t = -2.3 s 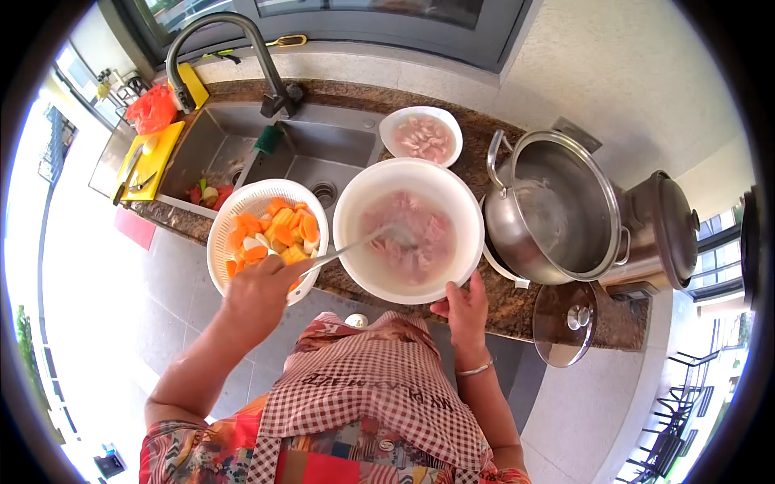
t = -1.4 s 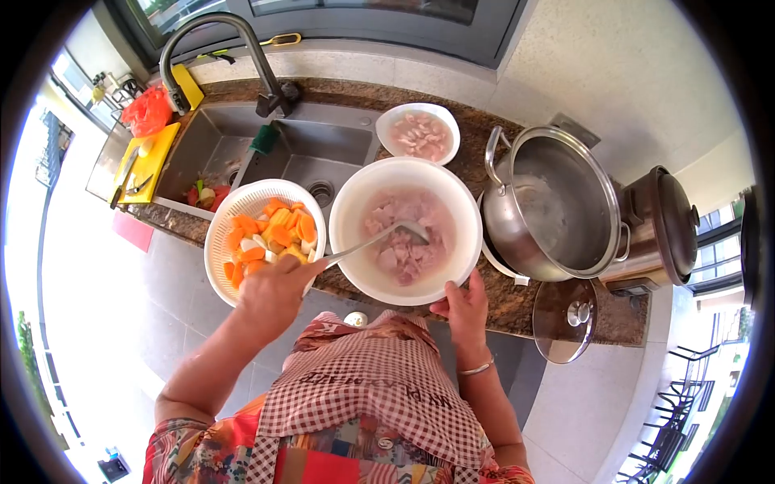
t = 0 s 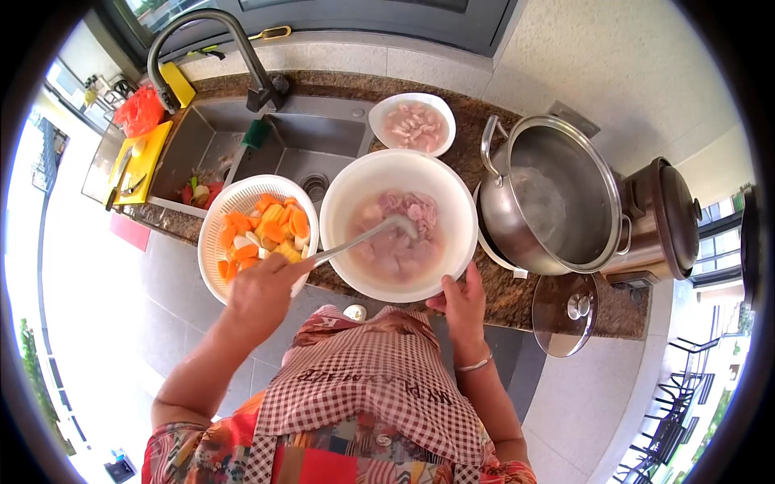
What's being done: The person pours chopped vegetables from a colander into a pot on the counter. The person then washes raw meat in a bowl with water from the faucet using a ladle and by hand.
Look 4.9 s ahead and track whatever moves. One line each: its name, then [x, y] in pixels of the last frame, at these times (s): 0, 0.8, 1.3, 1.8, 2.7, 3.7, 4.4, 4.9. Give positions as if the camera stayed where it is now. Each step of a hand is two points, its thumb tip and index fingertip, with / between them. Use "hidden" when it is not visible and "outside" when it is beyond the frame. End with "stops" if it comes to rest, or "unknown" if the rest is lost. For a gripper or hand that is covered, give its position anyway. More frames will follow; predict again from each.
white plastic colander: [258, 237] [258, 237] [258, 237] [258, 237] [258, 237] [258, 237] [257, 239] [262, 123]
metal ladle: [354, 242] [364, 227] [352, 258] [336, 230] [371, 258] [385, 266] [377, 266] [377, 266]
left hand: [286, 278]/[306, 262] [316, 274]/[328, 249] [284, 289]/[305, 274] [275, 269]/[293, 249] [307, 289]/[328, 276] [346, 325]/[346, 287] [237, 286]/[246, 283] [198, 195]/[211, 190]
right hand: [446, 276]/[458, 255] [446, 276]/[455, 258] [446, 276]/[457, 256] [444, 277]/[454, 258] [448, 276]/[460, 254] [445, 280]/[456, 259] [451, 281]/[441, 278] [462, 327]/[467, 316]

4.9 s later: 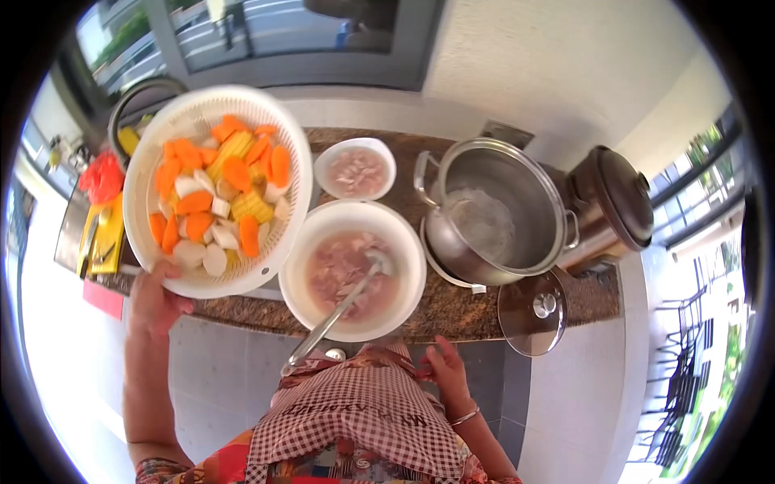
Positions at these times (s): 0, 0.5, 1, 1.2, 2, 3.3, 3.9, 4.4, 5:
white plastic colander: [218, 191] [465, 118] [498, 143] [505, 144] [584, 122] [173, 270] [158, 290] stops
metal ladle: [339, 311] [339, 311] [339, 311] [339, 311] [339, 311] [339, 311] [339, 311] [311, 294] [325, 269]
left hand: [171, 264]/[181, 258] [426, 113]/[421, 112] [490, 116]/[491, 102] [497, 112]/[502, 94] [546, 111]/[585, 70] [174, 317]/[179, 311] [199, 329]/[209, 325] [264, 327]/[272, 303] [290, 315]/[292, 288]
right hand: [431, 349]/[436, 338] [460, 382]/[463, 373] [468, 399]/[468, 395] [468, 404]/[469, 401] [424, 447]/[428, 445] [420, 356]/[429, 342] [416, 334]/[413, 331] [391, 310]/[393, 299] [392, 308]/[395, 303]

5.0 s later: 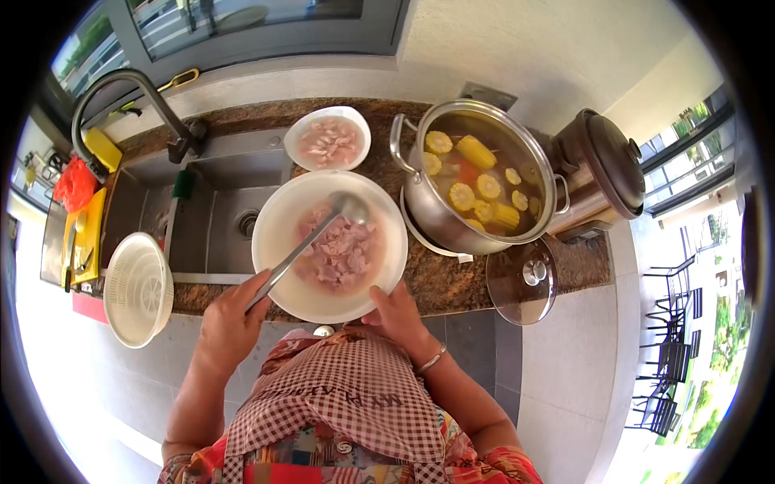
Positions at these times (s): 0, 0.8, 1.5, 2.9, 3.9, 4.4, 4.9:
large white bowl of raw meat: [329, 247] [322, 249] [320, 252] [303, 236] [283, 220] [270, 217] [252, 219]
metal ladle: [299, 249] [289, 287] [232, 302] [226, 274] [230, 288] [238, 283] [241, 285]
left hand: [266, 303]/[264, 274] [252, 328]/[255, 301] [193, 346]/[192, 318] [191, 321]/[190, 299] [198, 347]/[195, 321] [213, 347]/[207, 312] [218, 350]/[210, 313]
right hand: [374, 286]/[377, 279] [374, 284]/[378, 278] [376, 278]/[379, 265] [346, 275]/[348, 271] [324, 242]/[332, 232] [306, 226]/[316, 211] [277, 217]/[286, 198]

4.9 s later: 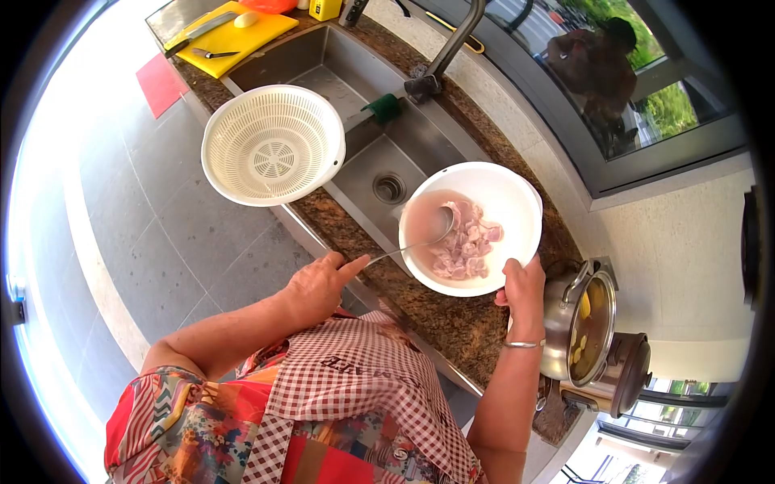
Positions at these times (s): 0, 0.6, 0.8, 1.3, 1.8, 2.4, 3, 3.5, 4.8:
large white bowl of raw meat: [470, 229] [470, 229] [473, 229] [471, 225] [466, 208] [464, 189] [450, 184] [431, 183] [505, 312]
metal ladle: [395, 253] [398, 251] [406, 250] [393, 246] [399, 242] [408, 236] [406, 237] [399, 238] [623, 327]
left hand: [337, 289]/[362, 255] [340, 284]/[364, 256] [343, 280]/[369, 259] [333, 282]/[360, 253] [346, 282]/[369, 256] [359, 282]/[383, 253] [365, 285]/[385, 254] [359, 288]/[377, 256] [608, 307]/[621, 306]
right hand: [514, 264]/[514, 250] [516, 263]/[515, 252] [516, 267]/[514, 256] [518, 257]/[518, 245] [518, 235]/[525, 213] [513, 199]/[523, 177] [496, 186]/[508, 164] [473, 181]/[489, 153] [506, 348]/[496, 336]

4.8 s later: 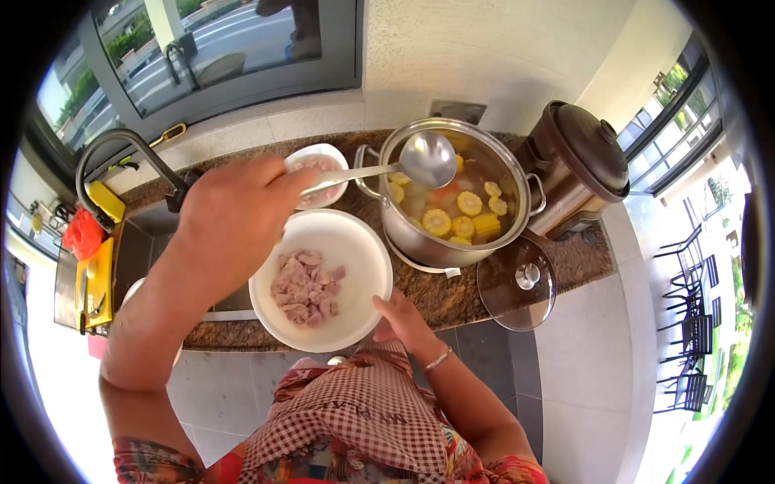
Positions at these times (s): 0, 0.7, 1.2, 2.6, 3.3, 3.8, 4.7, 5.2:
metal ladle: [368, 172] [423, 181] [358, 168] [421, 178] [403, 179] [444, 196] [426, 188] [339, 187]
left hand: [286, 203]/[307, 175] [381, 176]/[386, 169] [268, 181]/[283, 149] [369, 197]/[386, 179] [353, 180]/[363, 166] [387, 216]/[396, 202] [386, 190]/[394, 180] [251, 210]/[266, 174]
right hand: [375, 298]/[374, 290] [446, 374]/[450, 365] [442, 365]/[447, 351] [447, 387]/[451, 374] [460, 383]/[464, 371] [440, 377]/[444, 364] [455, 388]/[459, 378] [451, 382]/[455, 372]

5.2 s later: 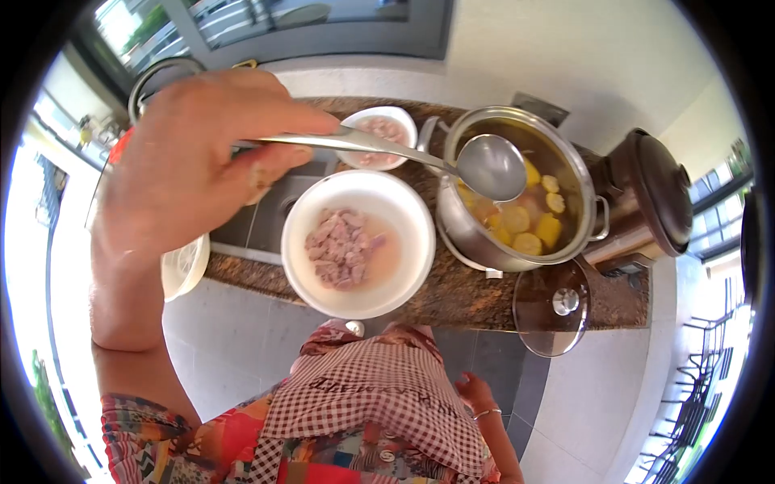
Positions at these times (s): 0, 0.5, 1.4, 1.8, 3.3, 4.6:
metal ladle: [394, 148] [272, 257] [306, 250] [243, 262] [317, 268] [302, 262]
glass pot lid: [552, 307] [552, 307] [552, 307] [552, 307] [555, 304] [536, 191]
left hand: [288, 152]/[313, 116] [225, 273]/[230, 261] [278, 277]/[284, 263] [195, 288]/[200, 271] [268, 305]/[273, 277] [257, 298]/[266, 278]
right hand: [455, 383]/[463, 375] [437, 350]/[441, 333] [409, 283]/[431, 258] [410, 282]/[427, 256] [562, 303]/[578, 295] [559, 165]/[579, 175]

